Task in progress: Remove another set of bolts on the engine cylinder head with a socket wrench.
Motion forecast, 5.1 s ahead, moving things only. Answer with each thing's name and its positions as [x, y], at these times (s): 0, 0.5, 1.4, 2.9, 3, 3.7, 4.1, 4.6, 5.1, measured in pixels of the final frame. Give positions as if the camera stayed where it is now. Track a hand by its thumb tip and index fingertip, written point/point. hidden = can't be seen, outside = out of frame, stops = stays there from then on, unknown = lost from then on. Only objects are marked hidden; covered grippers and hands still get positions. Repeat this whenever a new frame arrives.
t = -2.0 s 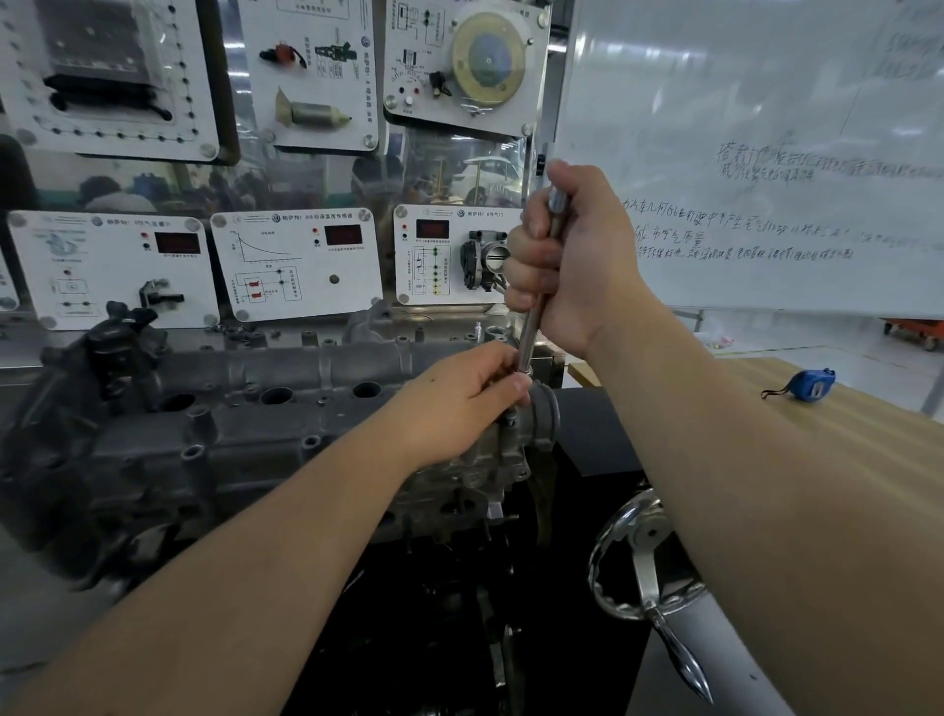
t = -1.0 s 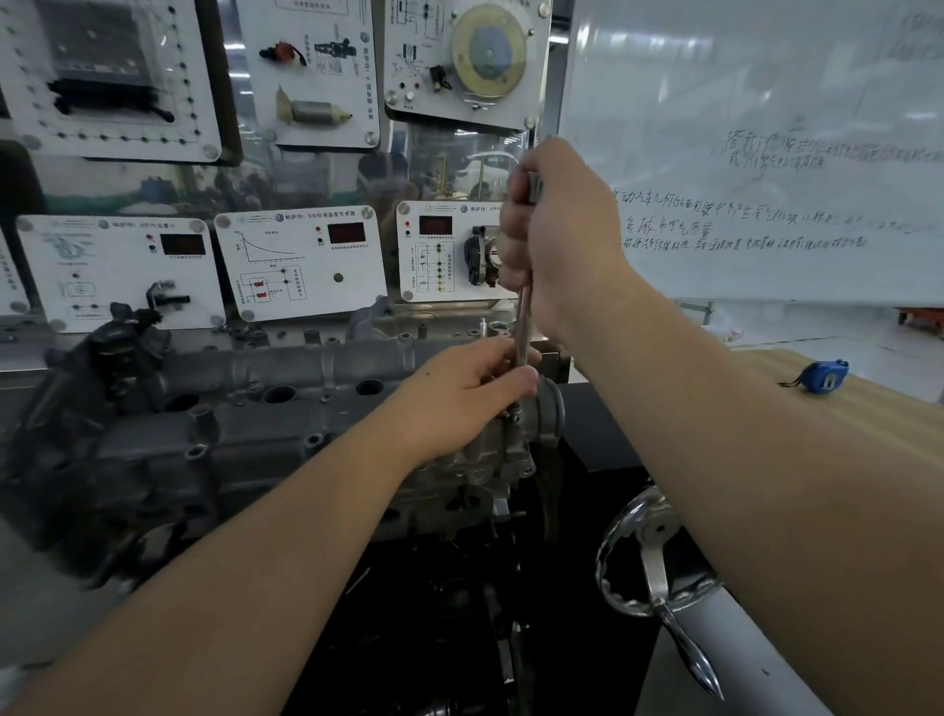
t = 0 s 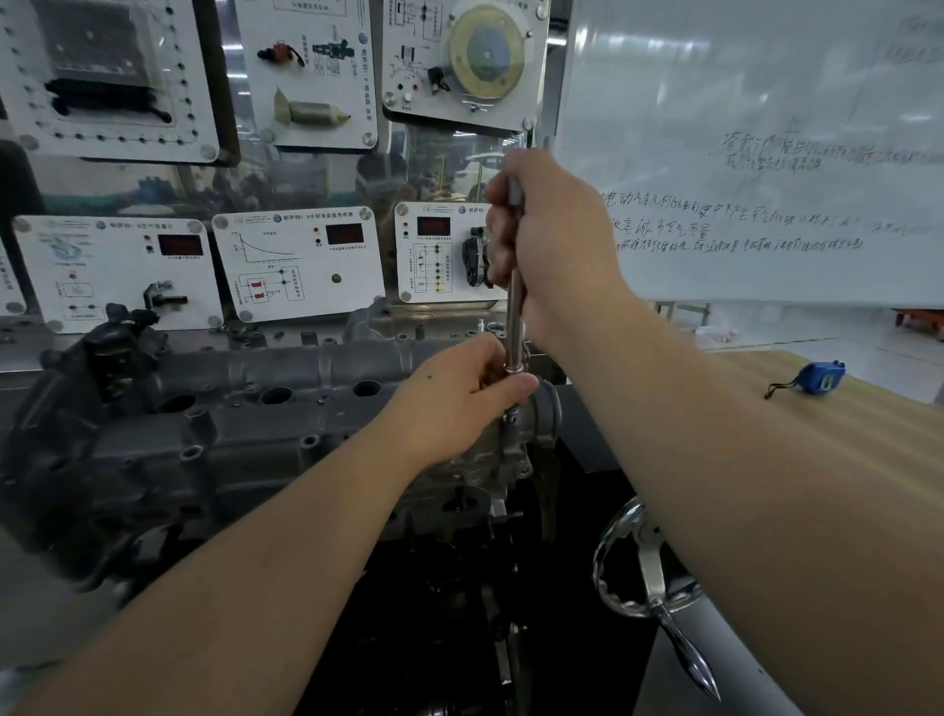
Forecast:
left hand: [530, 372]/[513, 384] [527, 363]/[517, 387] [528, 360]/[527, 381] [530, 365]/[523, 382] [534, 365]/[518, 379] [535, 360]/[523, 387] [534, 364]/[524, 382] [529, 360]/[527, 385] [524, 364]/[535, 358]
right hand: [502, 177]/[493, 205] [502, 170]/[501, 209] [532, 180]/[529, 201] [517, 172]/[516, 207] [511, 174]/[494, 205] [540, 166]/[523, 197] [531, 181]/[518, 206] [507, 183]/[508, 216] [494, 160]/[523, 213]

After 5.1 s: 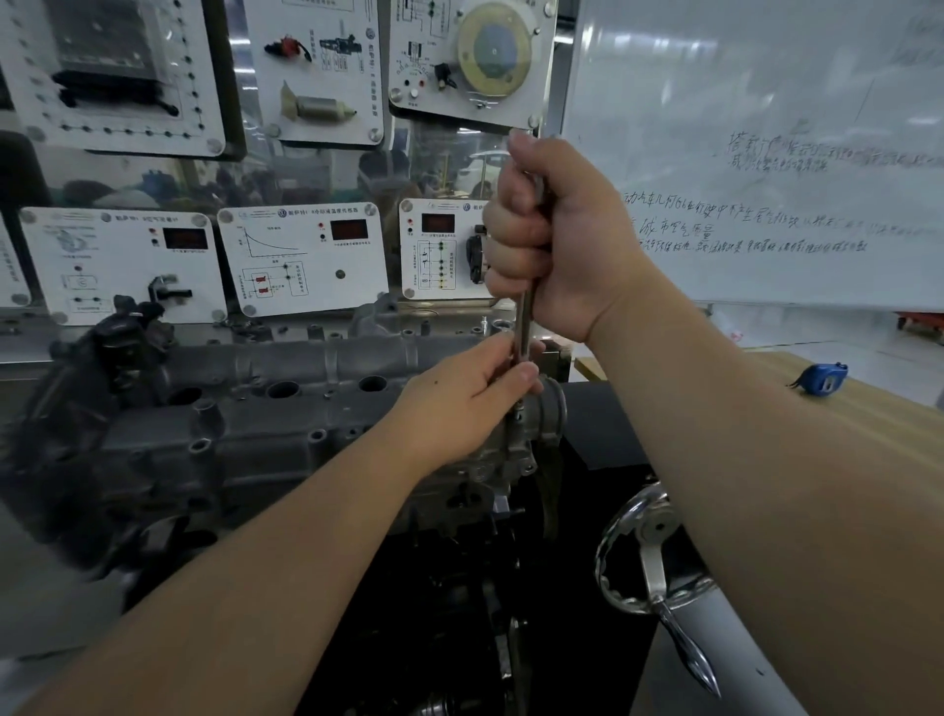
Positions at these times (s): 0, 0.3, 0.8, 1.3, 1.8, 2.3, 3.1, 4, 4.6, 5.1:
left hand: [531, 360]/[542, 355] [540, 362]/[532, 372] [540, 362]/[535, 380] [540, 365]/[538, 376] [536, 363]/[530, 367] [541, 364]/[529, 367] [537, 362]/[546, 367] [546, 360]/[532, 372] stops
right hand: [506, 156]/[534, 209] [554, 169]/[534, 194] [510, 161]/[536, 215] [510, 169]/[538, 208] [519, 177]/[524, 207] [531, 166]/[509, 198] [524, 156]/[544, 197] [520, 167]/[510, 182] [519, 165]/[511, 194] [517, 166]/[493, 191]

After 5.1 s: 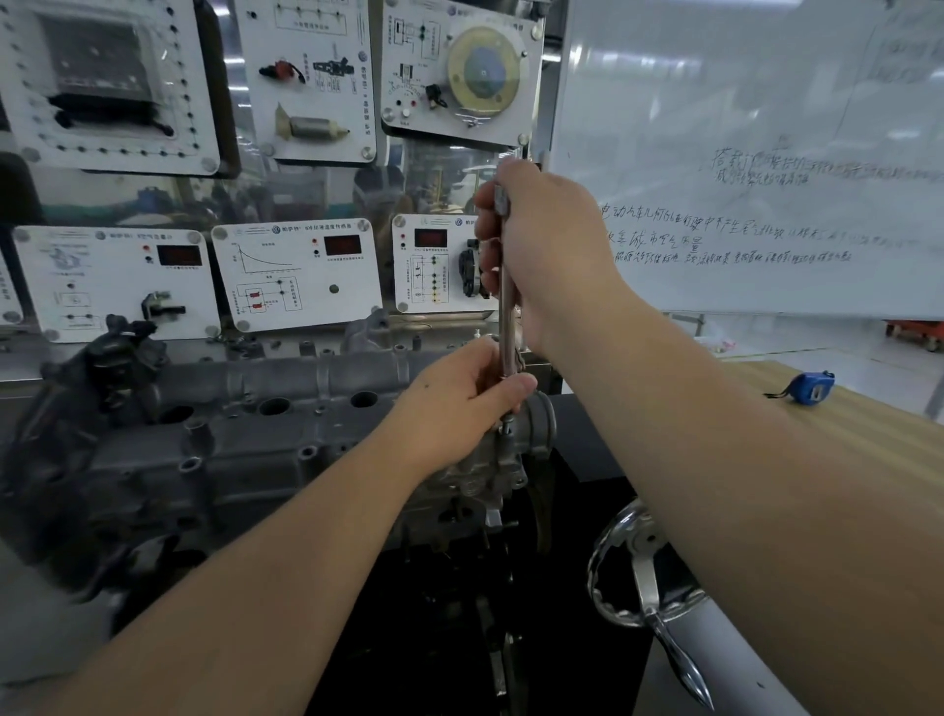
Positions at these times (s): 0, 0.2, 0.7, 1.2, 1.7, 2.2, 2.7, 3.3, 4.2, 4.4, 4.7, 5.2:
steel socket wrench extension bar: [506, 292] [515, 297] [519, 297] [527, 299] [525, 300] [537, 298] [533, 291] [503, 295] [519, 296] [505, 295] [524, 293] [514, 297]
left hand: [530, 372]/[516, 383] [524, 375]/[526, 384] [526, 373]/[518, 387] [521, 377]/[526, 398] [527, 369]/[532, 390] [519, 373]/[540, 371] [528, 376]/[523, 375] [528, 372]/[524, 376] [527, 376]/[536, 379] [519, 368]/[529, 384] [539, 368]/[513, 389] [523, 366]/[518, 381]
right hand: [501, 188]/[478, 212] [504, 198]/[510, 216] [509, 185]/[508, 213] [519, 181]/[540, 228] [522, 174]/[532, 227] [550, 173]/[554, 228] [542, 190]/[540, 201] [491, 174]/[469, 218] [495, 183]/[522, 233] [479, 183]/[487, 223] [522, 172]/[513, 208] [514, 169]/[491, 213]

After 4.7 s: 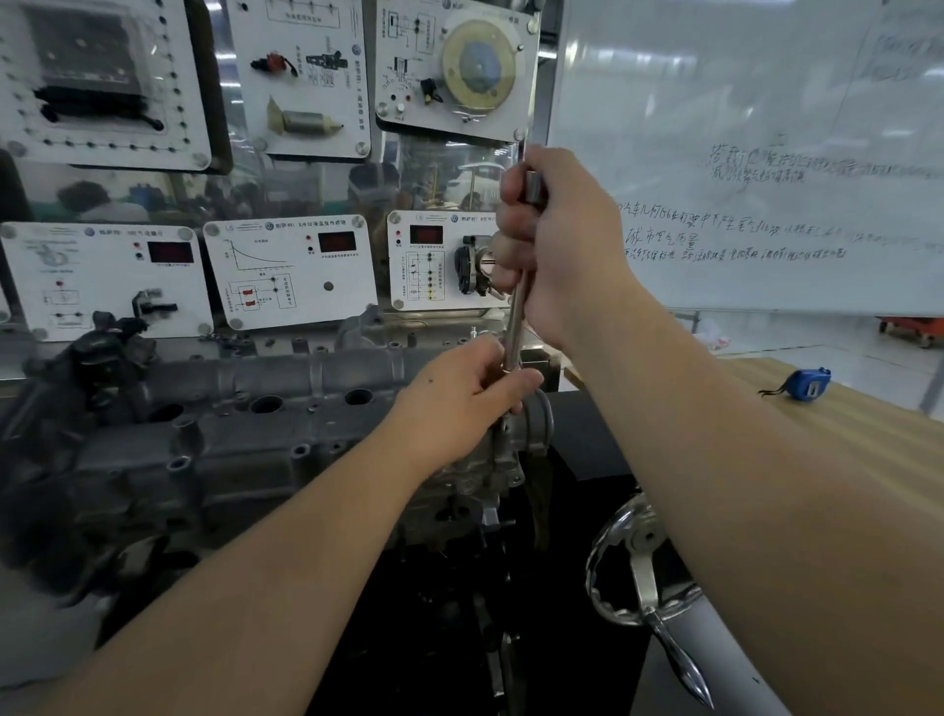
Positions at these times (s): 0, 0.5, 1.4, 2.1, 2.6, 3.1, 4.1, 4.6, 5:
left hand: [536, 365]/[510, 386] [520, 363]/[515, 378] [519, 368]/[532, 371] [517, 364]/[527, 379] [516, 369]/[531, 374] [516, 368]/[526, 376] [525, 367]/[513, 385] [524, 368]/[520, 379] [520, 371]/[531, 374]
right hand: [518, 163]/[510, 200] [511, 160]/[487, 205] [478, 160]/[507, 212] [501, 175]/[499, 210] [498, 173]/[518, 218] [504, 159]/[527, 205] [521, 182]/[506, 192] [520, 171]/[498, 202] [496, 168]/[535, 218]

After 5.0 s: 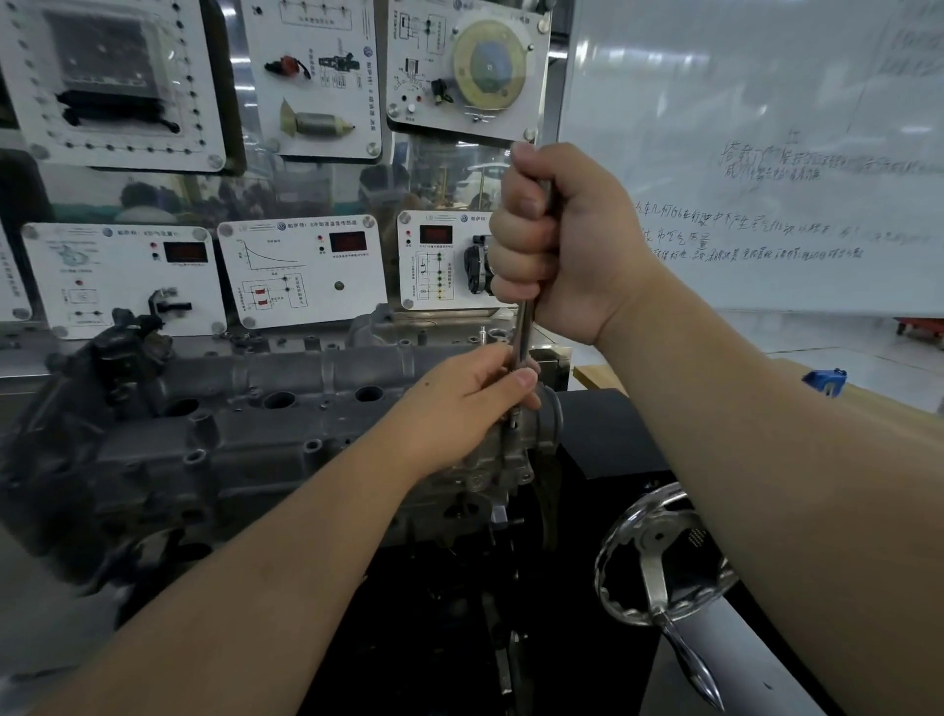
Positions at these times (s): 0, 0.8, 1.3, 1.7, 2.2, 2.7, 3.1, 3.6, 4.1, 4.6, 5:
steel socket wrench extension bar: [531, 291] [516, 291] [507, 293] [500, 293] [533, 285] [506, 298] [529, 286] [527, 285] [519, 296] [522, 284] [521, 285]
left hand: [530, 368]/[541, 372] [541, 368]/[538, 394] [534, 368]/[536, 391] [521, 369]/[537, 374] [546, 369]/[522, 384] [532, 367]/[533, 383] [526, 364]/[535, 376] [529, 365]/[531, 380] [542, 363]/[530, 372] [538, 365]/[515, 380] [529, 365]/[532, 376]
right hand: [507, 165]/[547, 215] [490, 166]/[518, 221] [477, 166]/[499, 226] [464, 168]/[478, 228] [528, 168]/[530, 190] [476, 173]/[480, 210] [519, 160]/[537, 201] [511, 169]/[527, 199] [513, 177]/[515, 206] [525, 175]/[498, 193] [502, 170]/[505, 202]

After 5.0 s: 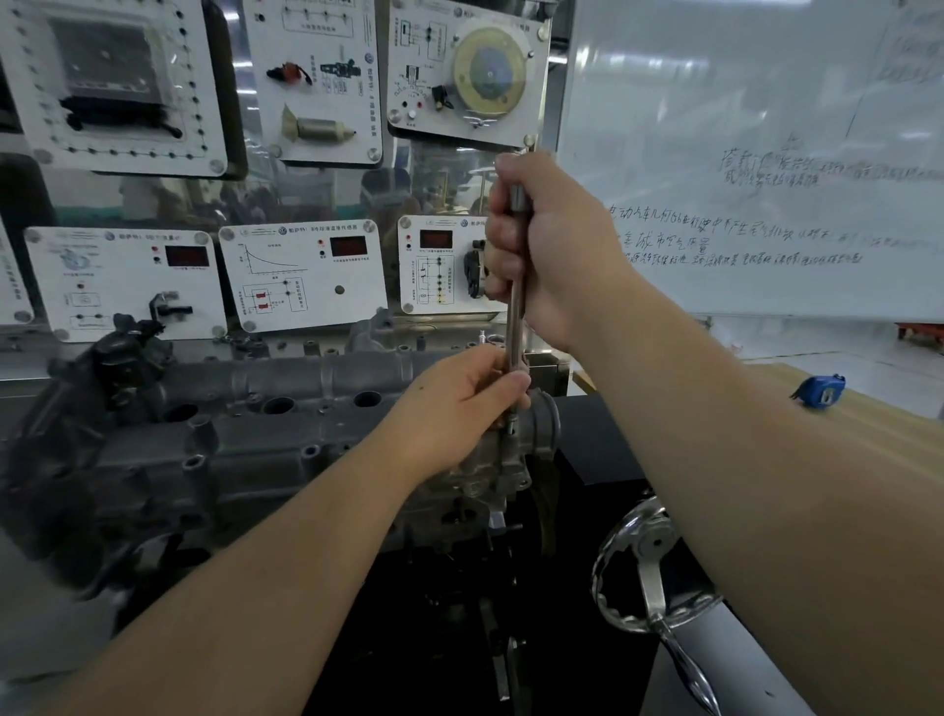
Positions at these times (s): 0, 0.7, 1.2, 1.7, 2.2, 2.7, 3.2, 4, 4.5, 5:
right hand: [499, 180]/[502, 211] [515, 174]/[486, 204] [519, 167]/[499, 203] [493, 186]/[488, 217] [507, 172]/[505, 213] [499, 173]/[513, 215] [494, 159]/[504, 212] [513, 165]/[482, 209] [502, 187]/[491, 214] [502, 174]/[509, 208]

